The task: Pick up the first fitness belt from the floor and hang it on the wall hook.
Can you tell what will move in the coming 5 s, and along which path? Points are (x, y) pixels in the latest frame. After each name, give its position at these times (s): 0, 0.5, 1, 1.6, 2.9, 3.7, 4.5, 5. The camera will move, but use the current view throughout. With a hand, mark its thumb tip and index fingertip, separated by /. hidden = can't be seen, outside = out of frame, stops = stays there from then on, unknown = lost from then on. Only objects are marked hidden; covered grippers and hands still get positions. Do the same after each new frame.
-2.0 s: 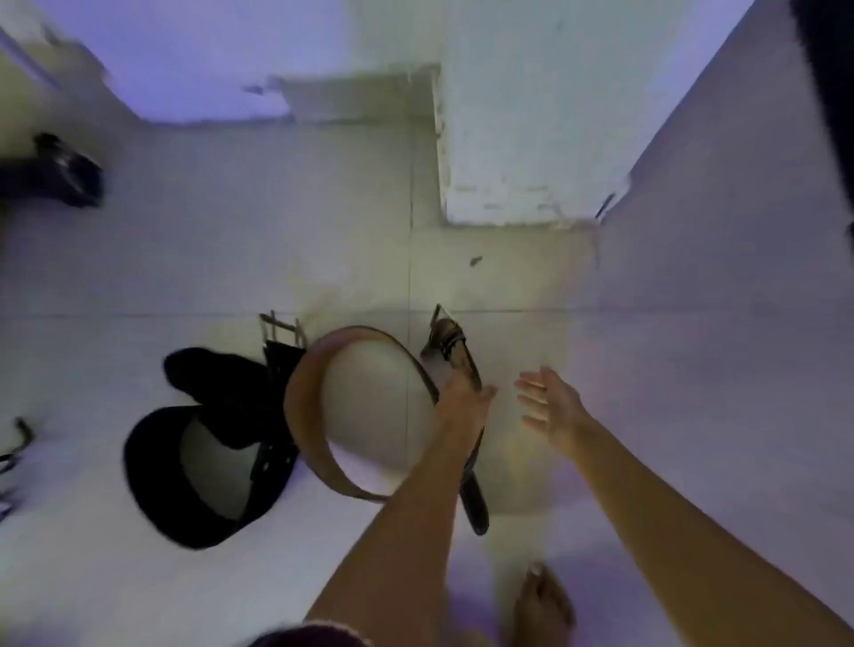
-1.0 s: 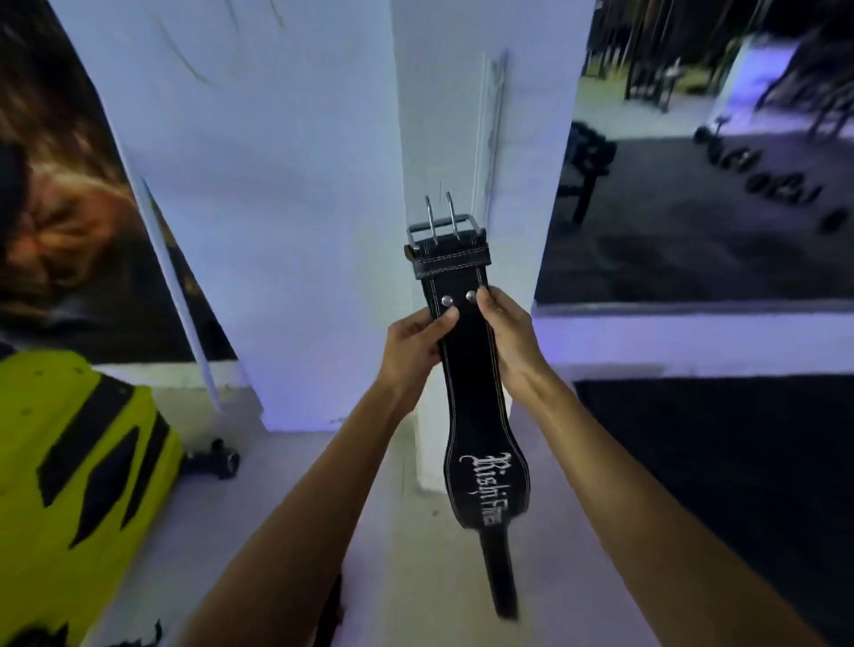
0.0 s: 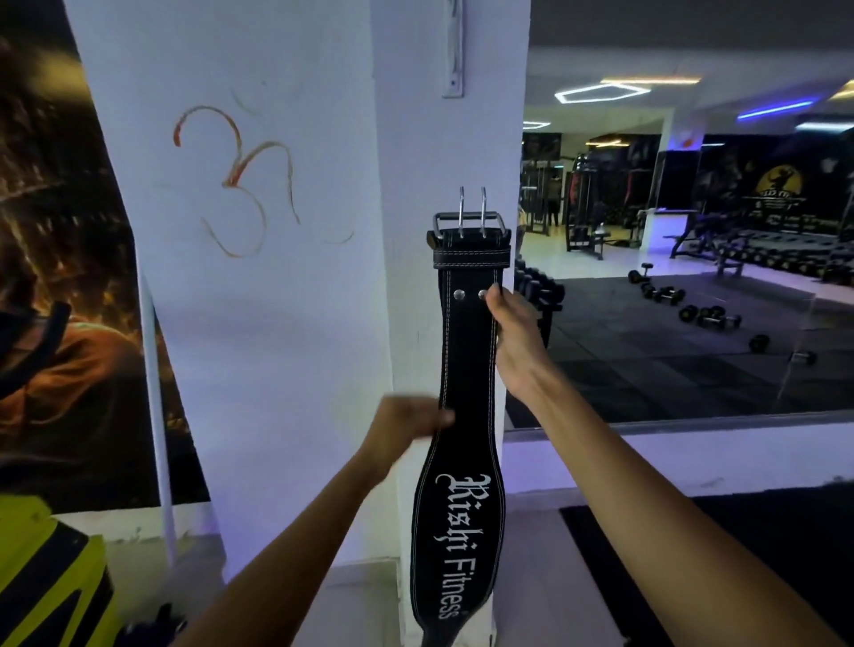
black Rishi Fitness leather belt: (462, 494) (480, 471) (470, 492) (479, 498) (476, 522) (469, 554) (469, 544) (452, 505)
left hand: (449, 419)/(451, 423) (471, 303)/(470, 286) (481, 307)/(482, 289) (467, 463)/(470, 458) (471, 328)/(472, 309) (456, 299)/(486, 329) (437, 262)/(459, 293) (422, 217)/(420, 227)
right hand: (483, 289)/(468, 291) (491, 379)/(491, 376) (505, 353)/(488, 345) (494, 311)/(486, 304) (507, 407)/(495, 404) (495, 318)/(468, 321) (484, 273)/(461, 294) (477, 220)/(461, 252)

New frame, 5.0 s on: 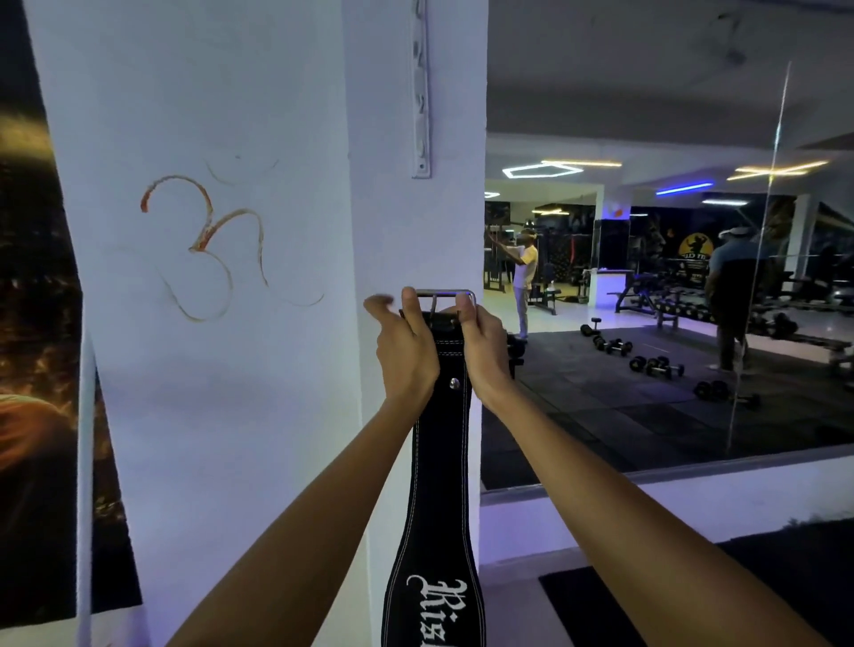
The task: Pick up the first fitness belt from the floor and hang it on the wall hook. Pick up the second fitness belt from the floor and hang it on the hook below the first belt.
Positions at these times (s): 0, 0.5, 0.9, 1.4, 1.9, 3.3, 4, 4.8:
black Rishi Fitness leather belt: (436, 587) (426, 322) (428, 253) (424, 255) (428, 298) (542, 236) stops
wide black USI belt: hidden hidden hidden hidden hidden outside outside (452, 632)
left hand: (404, 289)/(400, 296) (398, 126)/(409, 161) (400, 97)/(396, 102) (413, 109)/(403, 122) (418, 197)/(423, 202) outside outside (401, 583)/(402, 570)
right hand: (457, 292)/(441, 320) (446, 125)/(440, 157) (443, 89)/(444, 106) (427, 108)/(435, 126) (436, 212)/(429, 206) outside outside (437, 440)/(433, 452)

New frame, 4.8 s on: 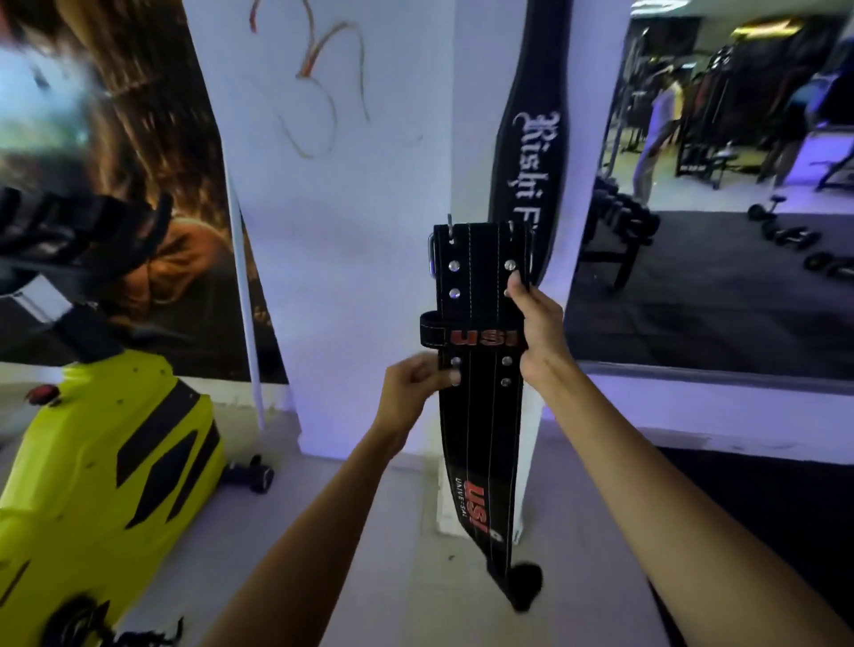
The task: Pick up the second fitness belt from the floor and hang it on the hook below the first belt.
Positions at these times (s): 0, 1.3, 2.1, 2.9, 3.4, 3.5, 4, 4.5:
wide black USI belt: (480, 420) (544, 369) (509, 345) (540, 347) (536, 382) (528, 375) (513, 379) (505, 464)
left hand: (453, 389)/(455, 379) (562, 233)/(564, 221) (524, 175)/(524, 168) (506, 447)/(509, 443) (544, 234)/(546, 228) (539, 214)/(538, 210) (524, 220)/(526, 214) (518, 329)/(537, 307)
right hand: (502, 274)/(495, 284) (584, 232)/(593, 210) (550, 397)/(549, 377) (604, 180)/(608, 184) (565, 263)/(569, 242) (547, 350)/(553, 352) (529, 476)/(534, 468) (615, 168)/(586, 209)

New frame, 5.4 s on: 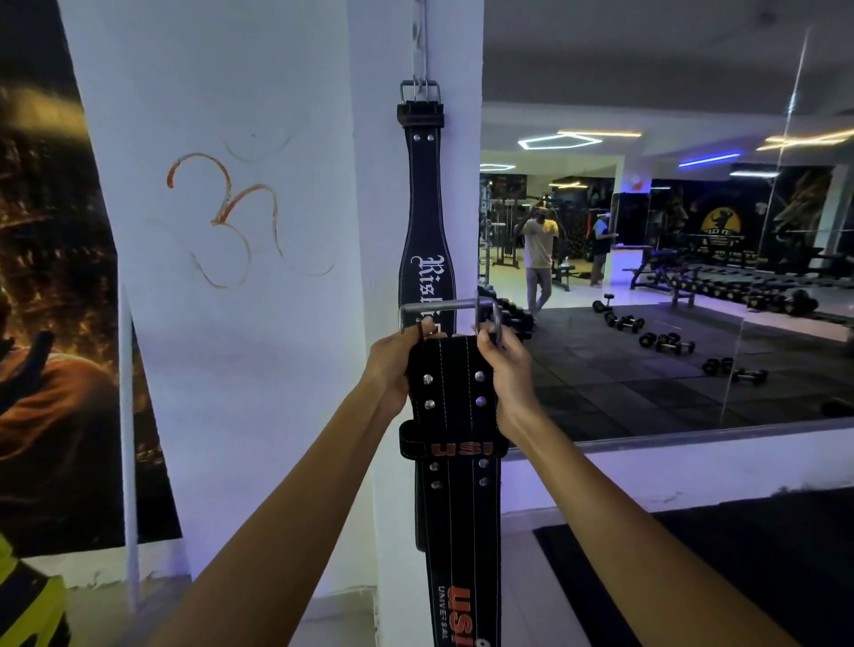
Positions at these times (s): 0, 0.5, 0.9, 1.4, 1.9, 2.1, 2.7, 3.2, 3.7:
wide black USI belt: (462, 534) (451, 532) (427, 494) (424, 264) (418, 184) (417, 194) (418, 193) (418, 219) (415, 258)
left hand: (435, 322)/(443, 328) (407, 308)/(427, 338) (387, 276)/(406, 306) (385, 90)/(396, 121) (393, 34)/(386, 41) (392, 45)/(390, 48) (410, 51)/(392, 53) (383, 94)/(398, 100) (397, 241)/(377, 221)
right hand: (477, 331)/(471, 333) (476, 314)/(472, 334) (457, 288)/(446, 305) (456, 88)/(450, 115) (449, 32)/(448, 40) (449, 40)/(445, 49) (431, 46)/(437, 54) (447, 90)/(442, 85) (443, 239)/(462, 219)

